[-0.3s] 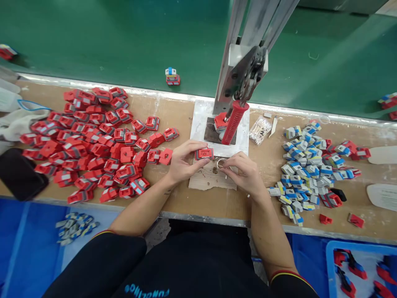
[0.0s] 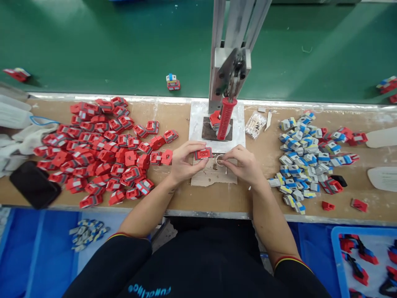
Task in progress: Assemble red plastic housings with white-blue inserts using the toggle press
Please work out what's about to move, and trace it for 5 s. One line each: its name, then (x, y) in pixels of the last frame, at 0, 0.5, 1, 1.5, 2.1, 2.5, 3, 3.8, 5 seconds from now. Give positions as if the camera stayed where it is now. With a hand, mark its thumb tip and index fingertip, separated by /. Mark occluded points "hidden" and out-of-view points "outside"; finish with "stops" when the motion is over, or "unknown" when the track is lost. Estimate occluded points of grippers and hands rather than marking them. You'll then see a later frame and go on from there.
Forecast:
red plastic housing: (203, 153) (202, 151) (203, 153) (211, 160) (208, 160) stops
white-blue insert: (274, 182) (274, 182) (274, 182) (274, 182) (274, 182) (274, 182) (274, 182) (274, 182) (265, 184)
cotton swab: (218, 157) (218, 158) (232, 158) (220, 158) (221, 155) (226, 158) (227, 158) (219, 160) hidden
left hand: (208, 158)/(206, 148) (210, 158)/(204, 143) (211, 160)/(207, 146) (218, 168)/(214, 154) (216, 166)/(212, 153) (215, 165)/(212, 152) (214, 161)/(212, 151) (215, 163)/(213, 153) (213, 163)/(209, 151)
right hand: (219, 161)/(221, 163) (221, 157)/(223, 161) (237, 153)/(243, 158) (227, 155)/(233, 160) (227, 154)/(233, 159) (232, 156)/(236, 160) (231, 156)/(237, 161) (225, 157)/(230, 163) (263, 188)/(261, 181)

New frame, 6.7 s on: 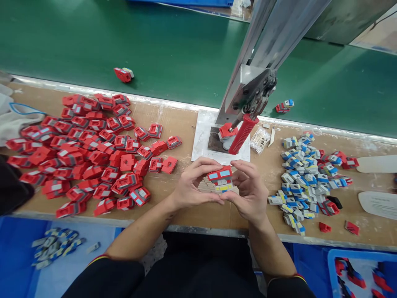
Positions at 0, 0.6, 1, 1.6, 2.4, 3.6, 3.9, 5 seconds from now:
red plastic housing: (220, 175) (223, 179) (203, 167) (191, 156) hidden (175, 126) (178, 129) (194, 137)
white-blue insert: (224, 188) (223, 193) (207, 184) (181, 156) (204, 134) (164, 136) (167, 138) (184, 129)
red housing with white-blue insert: (227, 132) (227, 132) (227, 132) (227, 132) (212, 123) (198, 134) (208, 151) (341, 141)
red toggle press lever: (243, 135) (243, 135) (243, 135) (248, 146) hidden hidden hidden hidden
left hand: (224, 208)/(223, 167) (223, 207)/(220, 174) (209, 196)/(200, 163) (181, 142)/(191, 144) (213, 140)/(215, 131) (186, 127)/(184, 124) (189, 130)/(184, 125) (192, 124)/(192, 121)
right hand: (217, 198)/(231, 167) (223, 201)/(222, 174) (279, 186)/(281, 166) (239, 190)/(225, 168) (370, 105)/(321, 82) (209, 138)/(205, 130) (221, 156)/(220, 140) unknown

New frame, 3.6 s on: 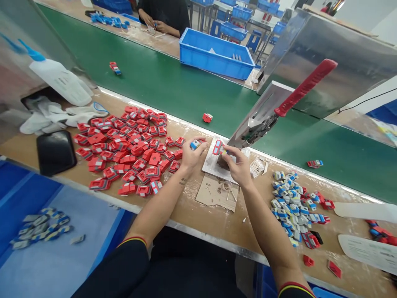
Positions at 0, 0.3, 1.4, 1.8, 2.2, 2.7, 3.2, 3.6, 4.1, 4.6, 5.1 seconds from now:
red plastic housing: (200, 142) (204, 144) (208, 153) (214, 153) (225, 156) (216, 150) (217, 150) (221, 149) (221, 147) (228, 148) (233, 151)
white-blue insert: (194, 145) (196, 146) (210, 143) (213, 146) (217, 149) hidden hidden hidden (215, 143) (223, 153) (231, 160)
red housing with white-blue insert: (218, 148) (227, 156) (297, 163) (330, 166) stops
left hand: (208, 143)/(206, 141) (211, 145)/(207, 142) (213, 142)/(210, 141) (216, 140)/(216, 143) (227, 156)/(221, 149) (216, 142)/(213, 146) (218, 149)/(215, 141) (219, 149)/(216, 145) (227, 152)/(219, 143) (226, 155)/(229, 143) (230, 157)/(236, 144)
right hand: (222, 153)/(220, 148) (231, 164)/(230, 155) unknown

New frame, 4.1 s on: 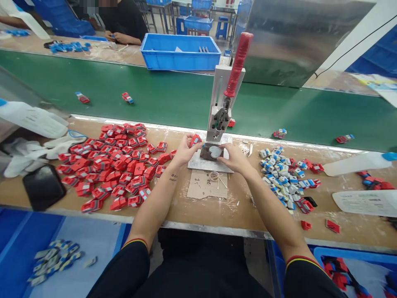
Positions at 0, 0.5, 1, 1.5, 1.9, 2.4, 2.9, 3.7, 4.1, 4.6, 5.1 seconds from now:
red plastic housing: (195, 141) (206, 140) (212, 142) (214, 141) (215, 143) (213, 143) stops
white-blue insert: (192, 139) (204, 146) (215, 151) (216, 151) (217, 152) hidden hidden hidden (211, 152) stops
red plastic housing: hidden hidden hidden hidden hidden hidden hidden (177, 146) (198, 161) (211, 174) (209, 175)
red toggle press lever: (239, 65) (239, 65) (239, 65) (241, 70) (222, 149) (229, 139) (219, 137) (218, 142) stops
cotton swab: hidden hidden hidden hidden hidden hidden hidden (219, 181) (220, 180) (217, 171) (220, 170)
left hand: (205, 145)/(196, 138) (209, 147)/(209, 135) (213, 148)/(215, 135) (213, 148)/(219, 136) (214, 150)/(220, 138) (217, 147)/(220, 145) (212, 150)/(211, 136) (185, 150)/(181, 144) (203, 166)/(199, 154) (215, 180)/(213, 171) (214, 180)/(212, 170)
right hand: (218, 158)/(218, 150) (213, 157)/(215, 149) (228, 142)/(232, 138) (226, 77)/(226, 52) (226, 154)/(209, 152) (195, 159)/(201, 164) (200, 159)/(204, 164) (220, 176)/(219, 178) (219, 174)/(219, 177) (223, 170)/(227, 172) (226, 170)/(230, 173)

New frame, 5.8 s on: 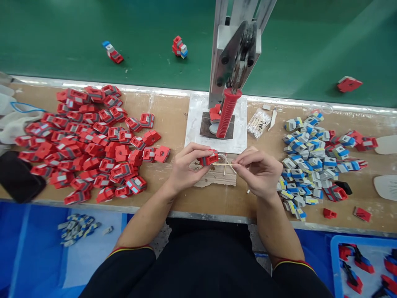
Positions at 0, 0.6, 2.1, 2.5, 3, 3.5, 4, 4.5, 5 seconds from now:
red plastic housing: (209, 158) (207, 157) (209, 165) (209, 165) (218, 177) (224, 196) (192, 152) (202, 129) (204, 129)
white-blue insert: hidden hidden (225, 165) (219, 175) (227, 189) (231, 207) (199, 160) (191, 145) (181, 127)
red toggle press lever: (227, 113) (227, 113) (227, 113) (227, 113) (227, 113) (227, 113) (227, 113) (308, 2) hidden
left hand: (211, 162)/(215, 155) (210, 159)/(213, 153) (219, 178)/(216, 157) (209, 174)/(215, 153) (220, 208)/(224, 171) (229, 221)/(232, 190) (202, 170)/(200, 151) (213, 142)/(203, 136) (214, 142)/(215, 130)
right hand: (231, 163)/(237, 169) (229, 162)/(230, 167) (222, 173)/(221, 167) (208, 186)/(219, 161) (221, 218)/(227, 176) (244, 177)/(226, 194) (261, 164)/(238, 155) unknown

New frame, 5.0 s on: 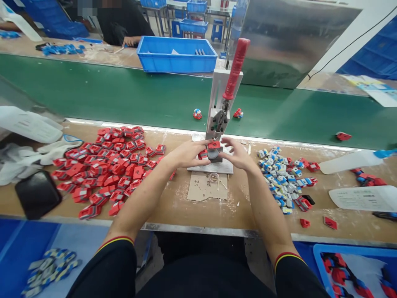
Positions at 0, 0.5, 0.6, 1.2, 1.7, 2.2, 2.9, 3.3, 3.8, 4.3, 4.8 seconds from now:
red plastic housing: (214, 145) (241, 148) (248, 140) (250, 115) hidden hidden hidden hidden hidden (270, 121) (270, 121)
white-blue insert: (213, 153) (241, 155) (249, 146) (253, 119) hidden hidden hidden hidden hidden (274, 121) (274, 121)
red plastic housing: (203, 154) (191, 141) (190, 144) (194, 147) (210, 142) (202, 140) (192, 138) (192, 139) (211, 143) stops
white-blue insert: (188, 150) (184, 140) (183, 142) (190, 143) (205, 140) hidden hidden (197, 142) (205, 147) (213, 153) (214, 153)
red toggle press lever: (236, 70) (236, 70) (236, 70) (236, 70) (235, 69) (237, 70) (237, 69) (237, 69) (239, 87) (226, 142) (223, 148)
left hand: (210, 162)/(210, 155) (181, 131)/(185, 137) (180, 133)/(183, 139) (198, 140)/(193, 143) (211, 144)/(206, 140) (207, 143)/(198, 137) (193, 134)/(191, 136) (200, 138)/(194, 137) (213, 150)/(212, 140) stops
right hand: (220, 151)/(221, 142) (245, 144)/(240, 145) (248, 134)/(245, 138) (245, 121)/(249, 109) (225, 57)/(240, 22) (230, 61)/(237, 37) (228, 58)/(229, 33) (229, 57)/(227, 31) (230, 95)/(227, 66) (220, 152)/(211, 153) (220, 159)/(209, 164)

